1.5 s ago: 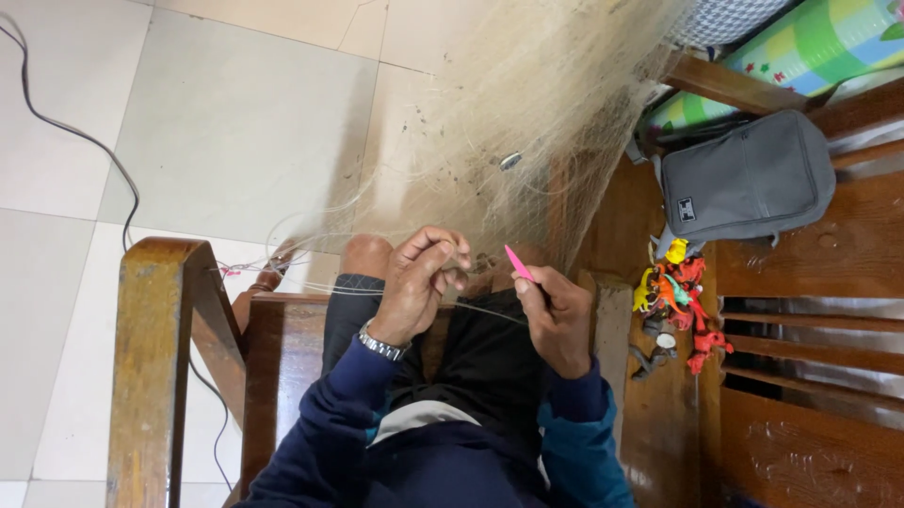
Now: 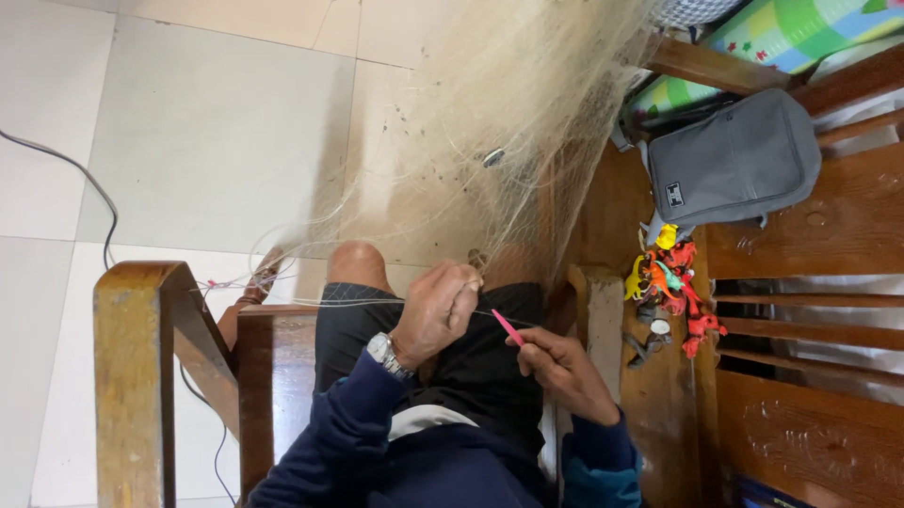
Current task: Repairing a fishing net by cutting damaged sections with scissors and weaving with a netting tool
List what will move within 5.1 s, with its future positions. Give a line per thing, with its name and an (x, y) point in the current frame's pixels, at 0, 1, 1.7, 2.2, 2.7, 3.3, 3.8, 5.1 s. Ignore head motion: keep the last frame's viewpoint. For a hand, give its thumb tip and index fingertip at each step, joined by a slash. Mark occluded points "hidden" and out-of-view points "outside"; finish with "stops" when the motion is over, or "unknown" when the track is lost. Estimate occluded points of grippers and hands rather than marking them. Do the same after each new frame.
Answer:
pink netting needle: (511, 332) (528, 284) (509, 244) (540, 212) (366, 253) (479, 199) (501, 260) (502, 265)
translucent fishing net: (501, 134) (483, 117) (480, 116) (474, 116) (497, 118) (496, 115) (498, 118) (506, 115)
left hand: (469, 280)/(478, 287) (501, 281)/(505, 287) (497, 275)/(500, 276) (498, 269)/(500, 272) (487, 276)/(471, 285) (478, 267)/(479, 272) (464, 258)/(465, 262) (467, 249)/(470, 249)
right hand: (522, 347)/(505, 344) (543, 289)/(534, 279) (502, 258)/(506, 253) (528, 211)/(528, 208) (417, 255)/(395, 246) (518, 198)/(497, 187) (523, 261)/(511, 247) (523, 271)/(514, 260)

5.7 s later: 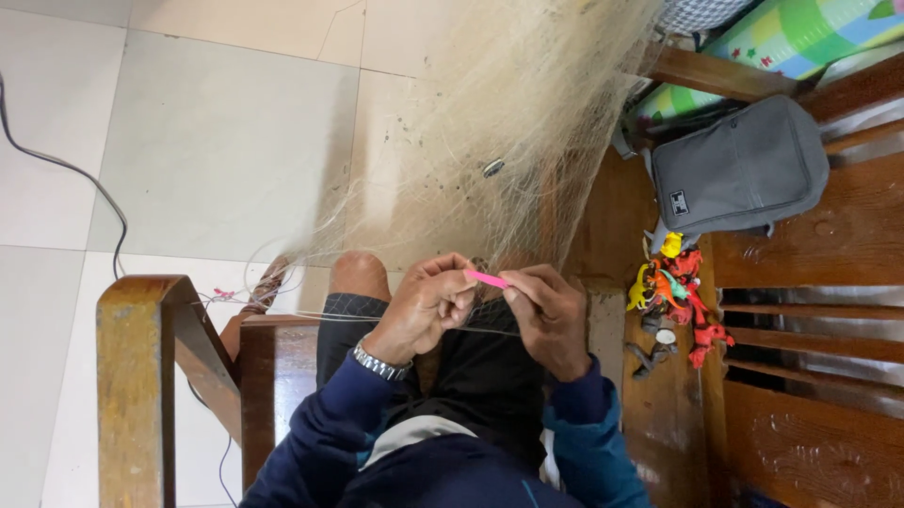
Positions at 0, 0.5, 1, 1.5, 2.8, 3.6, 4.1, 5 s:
pink netting needle: (490, 279) (509, 304) (375, 472) (329, 252) (493, 283) (365, 444) (496, 306) (504, 301)
translucent fishing net: (506, 134) (510, 141) (521, 142) (522, 141) (517, 137) (536, 145) (526, 143) (542, 144)
left hand: (475, 275)/(474, 279) (480, 283)/(485, 287) (481, 296)/(476, 310) (481, 286)/(481, 292) (472, 281)/(474, 282) (473, 299)/(466, 296) (448, 292)/(454, 302) (468, 296)/(472, 309)
right hand: (504, 286)/(498, 272) (500, 296)/(496, 290) (418, 431)/(395, 430) (370, 258)/(353, 250) (506, 286)/(505, 272) (411, 400)/(398, 414) (526, 314)/(512, 301) (523, 299)/(513, 297)

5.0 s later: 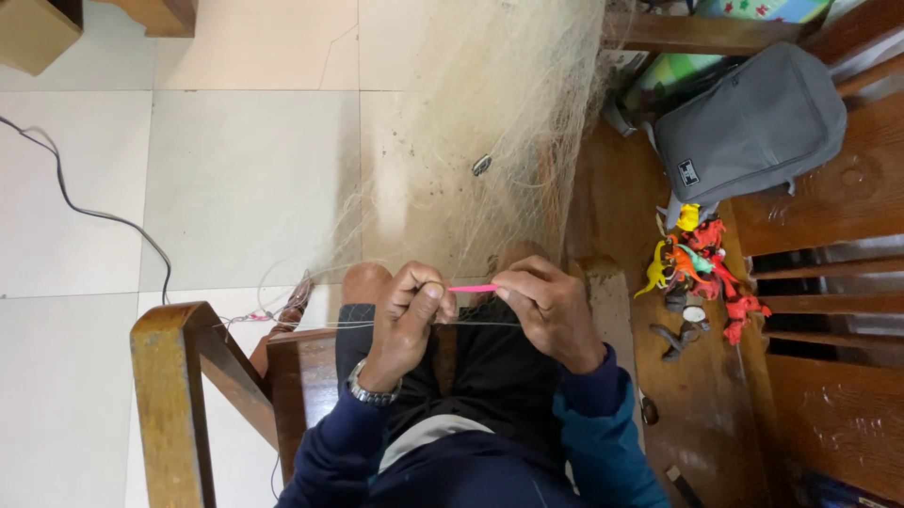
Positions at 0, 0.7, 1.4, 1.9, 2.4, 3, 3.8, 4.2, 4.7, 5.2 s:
pink netting needle: (477, 288) (429, 302) (457, 269) (438, 294) (445, 286) (438, 292) (458, 285) (554, 311) (556, 174) (545, 202)
translucent fishing net: (487, 130) (488, 128) (477, 127) (478, 123) (473, 126) (479, 128) (480, 126) (474, 128) stops
left hand: (436, 286)/(444, 299) (438, 284)/(444, 292) (433, 273)/(442, 293) (428, 278)/(434, 287) (424, 277)/(430, 286) (426, 277)/(430, 288) (461, 278)/(466, 286) (456, 284)/(462, 290) (464, 300)/(467, 303) (465, 289)/(477, 266)
right hand: (495, 284)/(487, 283) (452, 298)/(440, 294) (432, 295)/(428, 289) (466, 276)/(454, 262) (476, 266)/(461, 263) (477, 272)/(454, 263) (462, 298)/(466, 271) (530, 305)/(546, 308) (553, 164)/(555, 156) (540, 226)/(540, 222)

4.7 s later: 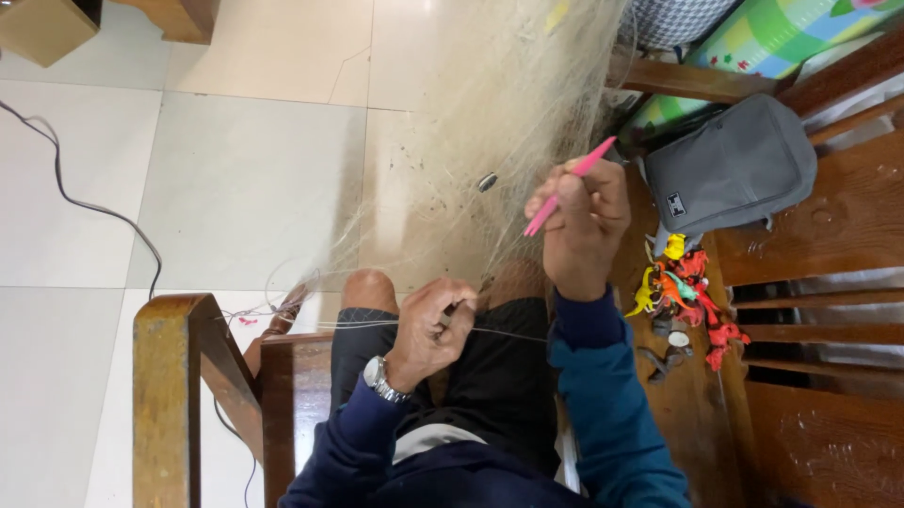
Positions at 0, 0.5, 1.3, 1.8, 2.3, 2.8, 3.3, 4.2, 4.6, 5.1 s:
pink netting needle: (571, 183) (557, 210) (518, 300) (546, 299) (527, 303) (528, 282) (518, 293) (642, 303) (758, 296) (660, 264)
left hand: (474, 299)/(478, 301) (476, 289)/(488, 267) (466, 279)/(480, 276) (471, 282)/(484, 280) (469, 279)/(482, 277) (460, 272)/(469, 269) (461, 265)/(467, 261) (456, 262)/(464, 265) (485, 290)/(492, 290) (469, 271)/(478, 269)
right hand: (568, 174)/(570, 168) (551, 231)/(551, 228) (524, 317)/(513, 307) (539, 302)/(534, 324) (526, 310)/(533, 327) (532, 304)/(524, 288) (527, 307)/(525, 310) (646, 297)/(640, 282) (763, 302)/(784, 287) (649, 271)/(643, 253)

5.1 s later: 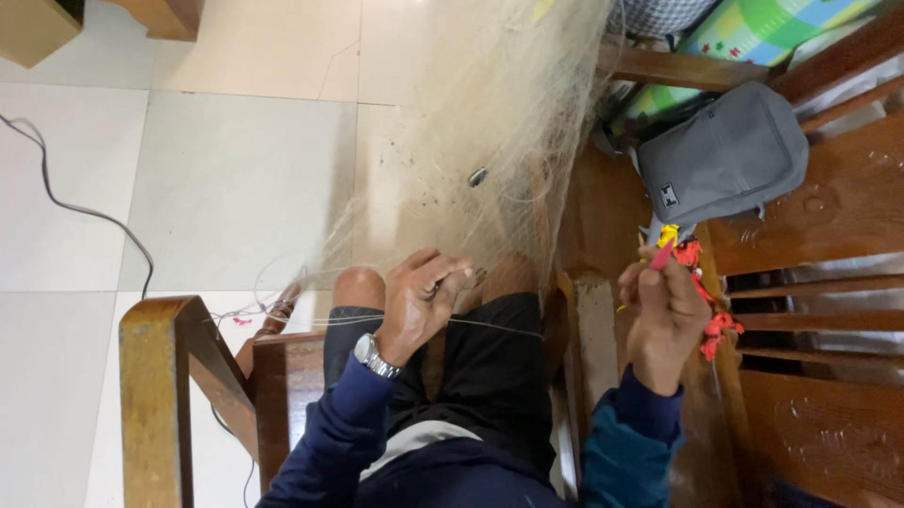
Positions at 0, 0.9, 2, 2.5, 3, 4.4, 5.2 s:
pink netting needle: (660, 260) (671, 320) (610, 239) (560, 211) (612, 232) (510, 260) (475, 251)
translucent fishing net: (487, 137) (508, 148) (475, 141) (456, 132) (466, 141) (493, 130) (494, 128)
left hand: (466, 269)/(475, 267) (456, 295)/(457, 297) (477, 297)/(483, 289) (483, 307)/(486, 279) (457, 304)/(463, 303) (411, 263)/(416, 263) (401, 249)/(409, 252)
right hand: (649, 267)/(643, 249) (684, 318)/(680, 305) (615, 238)/(617, 217) (571, 211)/(564, 184) (618, 237)/(619, 212) (522, 264)/(511, 255) (500, 244)/(483, 245)

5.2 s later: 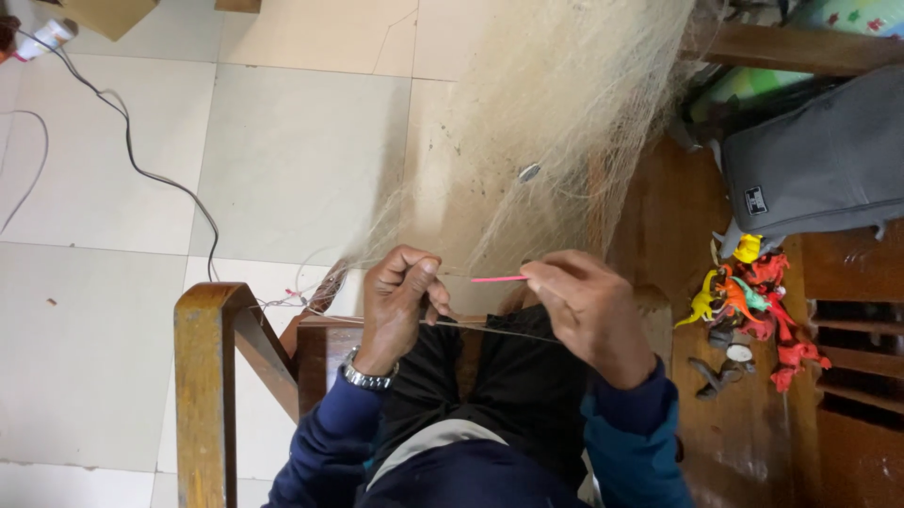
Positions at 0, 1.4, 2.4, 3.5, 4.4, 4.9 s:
pink netting needle: (506, 278) (506, 268) (579, 45) (481, 285) (460, 265) (442, 343)
translucent fishing net: (541, 131) (550, 145) (532, 155) (542, 132) stops
left hand: (428, 261)/(437, 264) (462, 286)/(466, 295) (475, 288)/(473, 301) (448, 279)/(454, 287) (477, 290)/(482, 294) (473, 287)/(476, 302)
right hand: (534, 272)/(515, 271) (501, 269)/(497, 261) (560, 63)/(562, 55) (506, 293)/(492, 278) (484, 286)/(479, 254) (475, 313)/(455, 312)

